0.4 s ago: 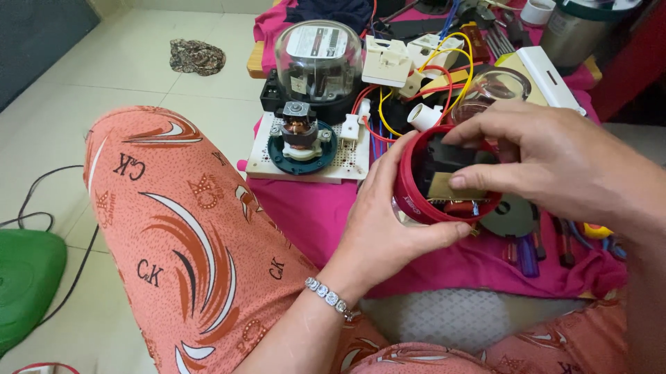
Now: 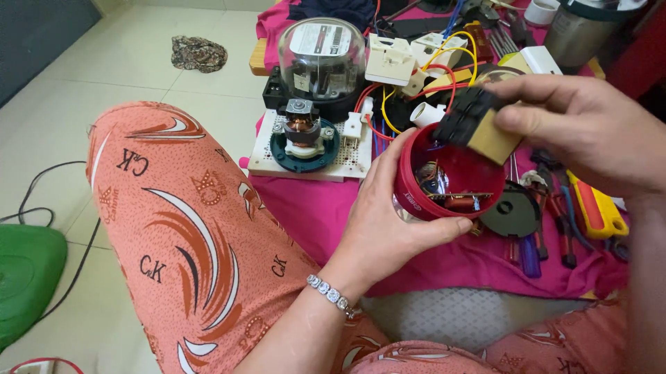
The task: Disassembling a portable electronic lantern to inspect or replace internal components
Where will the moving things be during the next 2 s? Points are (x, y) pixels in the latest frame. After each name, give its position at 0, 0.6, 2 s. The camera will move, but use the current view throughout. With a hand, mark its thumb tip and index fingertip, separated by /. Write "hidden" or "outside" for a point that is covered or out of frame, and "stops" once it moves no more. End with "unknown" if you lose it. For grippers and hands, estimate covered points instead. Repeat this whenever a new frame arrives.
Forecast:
black battery with yellow pad: (479, 125) (530, 91) (453, 167)
right hand: (510, 116)/(484, 97) (546, 88)/(509, 71) (470, 189)/(448, 138)

